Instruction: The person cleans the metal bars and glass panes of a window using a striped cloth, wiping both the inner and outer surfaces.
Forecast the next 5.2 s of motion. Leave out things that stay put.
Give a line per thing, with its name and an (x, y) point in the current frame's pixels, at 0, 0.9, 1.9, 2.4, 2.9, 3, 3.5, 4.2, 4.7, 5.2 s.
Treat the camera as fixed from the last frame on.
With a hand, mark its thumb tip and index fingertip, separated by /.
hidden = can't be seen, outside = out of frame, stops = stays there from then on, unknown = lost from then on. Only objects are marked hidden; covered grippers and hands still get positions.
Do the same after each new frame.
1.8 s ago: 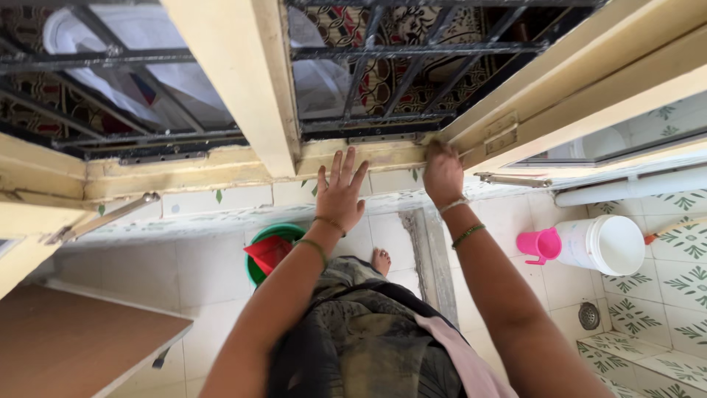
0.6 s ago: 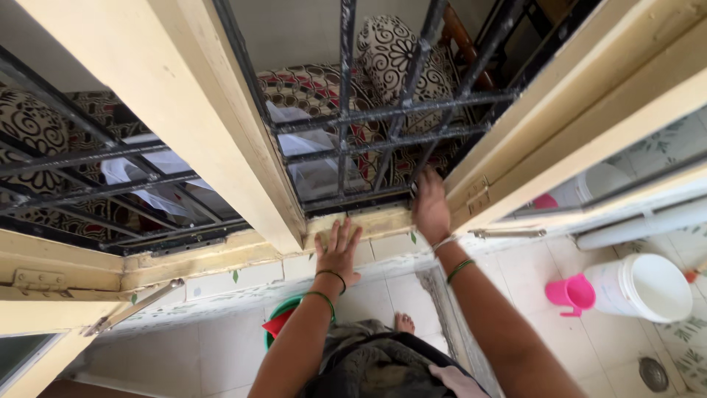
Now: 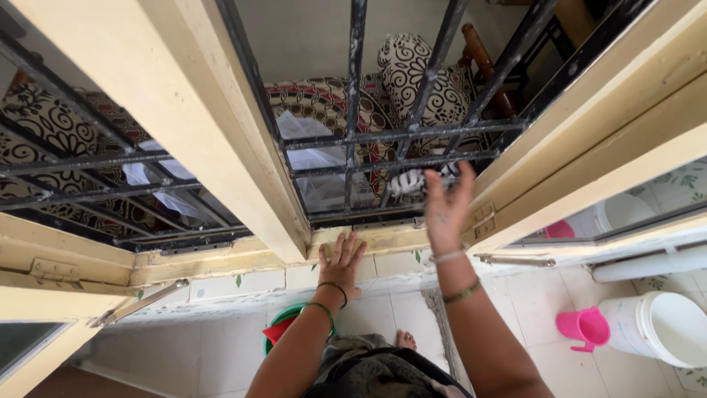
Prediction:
black and white striped cloth: (420, 181) (411, 189) (371, 195) (376, 226) (378, 210) (379, 206) (382, 182) (417, 181) (431, 178) (424, 198)
left hand: (360, 294)/(364, 244) (359, 293)/(365, 244) (357, 297)/(367, 248) (364, 300)/(369, 252) (330, 200)/(317, 181) (349, 197)/(326, 165) (363, 182)/(350, 155) (361, 176)/(348, 157) stops
right hand: (432, 176)/(448, 162) (416, 182)/(421, 178) (384, 174)/(388, 171) (391, 214)/(393, 206) (324, 198)/(320, 177) (343, 199)/(337, 178) (389, 196)/(377, 175) (423, 181)/(415, 165) (441, 179)/(431, 169) (443, 177)/(439, 167)

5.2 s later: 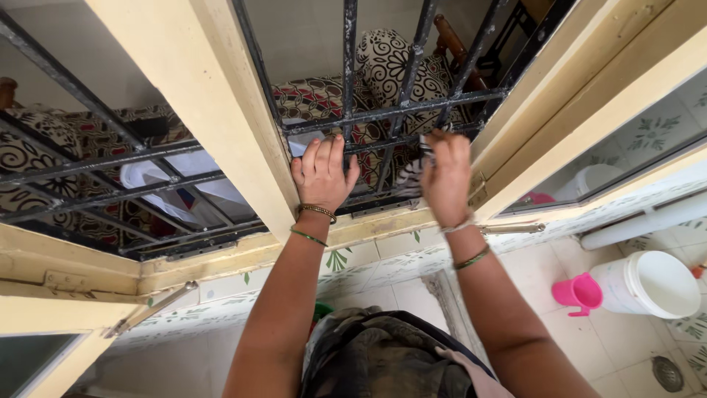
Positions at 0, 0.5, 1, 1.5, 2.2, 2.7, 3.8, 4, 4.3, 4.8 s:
black and white striped cloth: (415, 170) (363, 178) (311, 179) (309, 163) (305, 139) (315, 121) (381, 164) (385, 164) (391, 166) (420, 136)
left hand: (353, 156)/(338, 137) (346, 161)/(337, 132) (338, 202)/(332, 202) (297, 179)/(302, 163) (301, 181)/(314, 165) (301, 180)/(310, 164) (393, 101)/(360, 62) (381, 100)/(348, 64) (379, 100)/(351, 62) (388, 118)/(354, 72)
right hand: (431, 148)/(427, 139) (378, 168)/(372, 153) (327, 195)/(320, 177) (311, 183)/(304, 168) (316, 153)/(306, 122) (321, 152)/(301, 123) (401, 143)/(396, 117) (357, 150)/(354, 129) (395, 144)/(389, 118) (427, 142)/(421, 115)

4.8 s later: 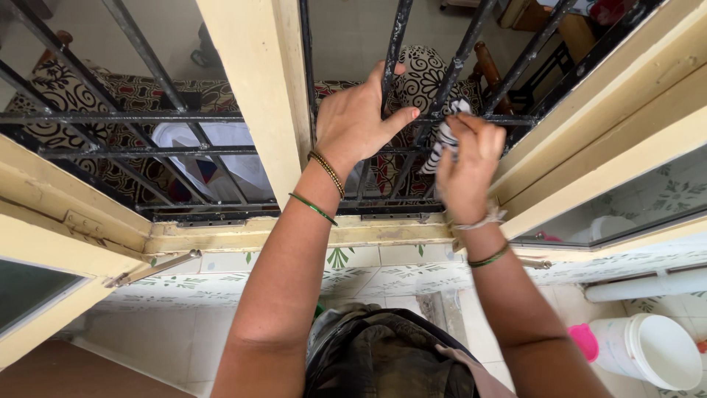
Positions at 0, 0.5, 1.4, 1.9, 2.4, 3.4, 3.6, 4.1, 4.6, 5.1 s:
black and white striped cloth: (445, 137) (431, 133) (450, 155) (487, 156) (480, 125) (512, 30) outside (508, 39) (544, 91) outside
left hand: (420, 114)/(396, 68) (420, 111)/(394, 65) (424, 112)/(396, 63) (424, 111)/(397, 64) (426, 108)/(396, 62) (472, 73)/(442, 32) (463, 77)/(436, 59) (458, 83)/(439, 74) (449, 92)/(434, 81) (456, 102)/(440, 86)
right hand: (450, 144)/(450, 118) (434, 136)/(437, 118) (480, 145)/(479, 126) (520, 137)/(518, 113) (490, 141)/(491, 120) outside outside outside (513, 64)/(548, 55) outside

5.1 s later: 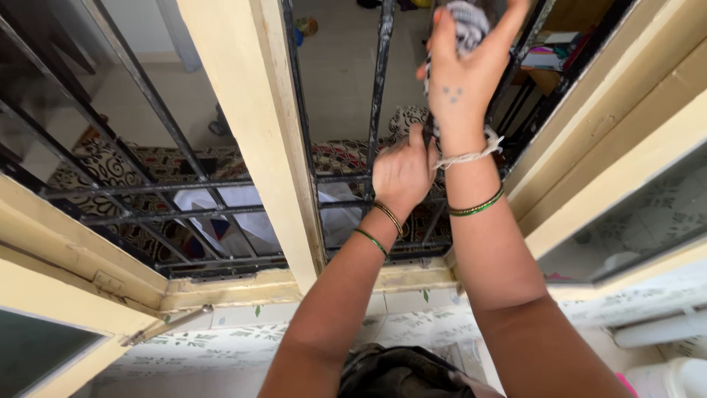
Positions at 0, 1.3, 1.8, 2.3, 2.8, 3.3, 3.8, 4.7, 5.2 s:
black and white striped cloth: (464, 29) (475, 47) (382, 77) (384, 104) (411, 46) (412, 24) (326, 66) (332, 84) (312, 20)
left hand: (434, 148)/(419, 135) (456, 193)/(435, 149) (397, 181)/(376, 154) (395, 180)/(376, 163) (399, 183)/(382, 157) (400, 178)/(386, 161) (391, 187)/(375, 158) (385, 184)/(372, 153) (383, 218)/(328, 183)
right hand: (438, 25)/outside (454, 62)/(506, 18) (387, 74)/(426, 25) (375, 108)/(395, 73) (391, 57)/(393, 40) (390, 24)/(400, 13) (308, 47)/outside (322, 79)/(312, 99) (318, 39)/outside

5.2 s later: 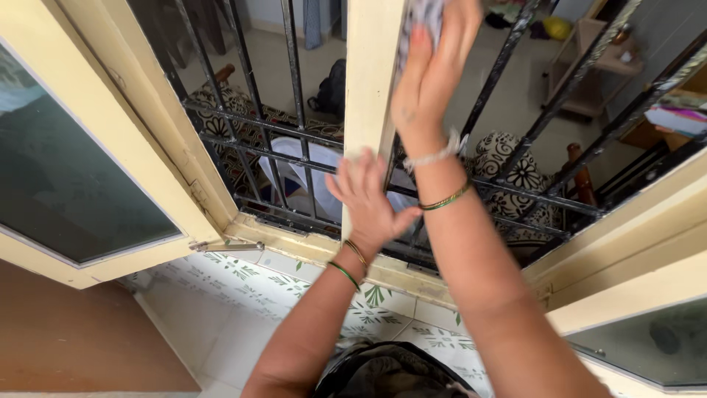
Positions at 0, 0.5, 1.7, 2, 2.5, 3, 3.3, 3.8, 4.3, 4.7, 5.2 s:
black and white striped cloth: (421, 22) (397, 132) (386, 170) (384, 178) (376, 174) (370, 206) (372, 210) (376, 185) (378, 197) (373, 215) (370, 211)
left hand: (422, 218)/(386, 169) (382, 204)/(364, 173) (379, 173)/(379, 148) (369, 168)/(385, 148) (368, 198)/(365, 171) (361, 198)/(361, 177) (361, 200)/(362, 181) stops
right hand: (420, 40)/(444, 7) (392, 142)/(404, 134) (391, 179)/(390, 163) (392, 178)/(388, 156) (383, 174)/(391, 137) (368, 221)/(369, 183) (370, 227)/(370, 200) (379, 196)/(384, 176) (386, 199)/(387, 191) (380, 216)/(381, 211) (378, 217)/(378, 209)

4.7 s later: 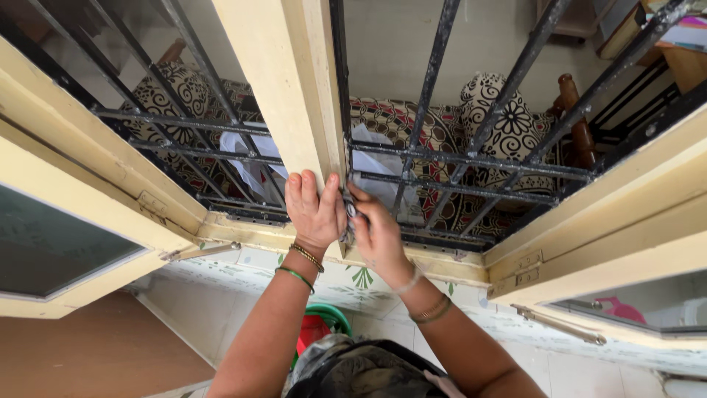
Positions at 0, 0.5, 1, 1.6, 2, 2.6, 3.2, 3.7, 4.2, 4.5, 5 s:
black and white striped cloth: (350, 210) (347, 203) (354, 208) (360, 198) (362, 188) (334, 252) (335, 254) (335, 255) (336, 259) hidden hidden
left hand: (334, 191)/(333, 173) (332, 190)/(337, 175) (335, 192)/(344, 176) (334, 192)/(344, 177) (333, 194)/(343, 179) (344, 203)/(358, 183) (346, 208)/(359, 191) (346, 214)/(358, 197) (349, 225)/(358, 213) stops
right hand: (358, 209)/(358, 203) (357, 209)/(355, 201) (361, 195)/(360, 189) (355, 199)/(355, 192) (357, 193)/(356, 190) (348, 213)/(347, 202) (348, 220)/(349, 210) (346, 222)/(346, 216) (346, 226)/(348, 221) (343, 224)/(349, 217) (343, 230)/(346, 223)

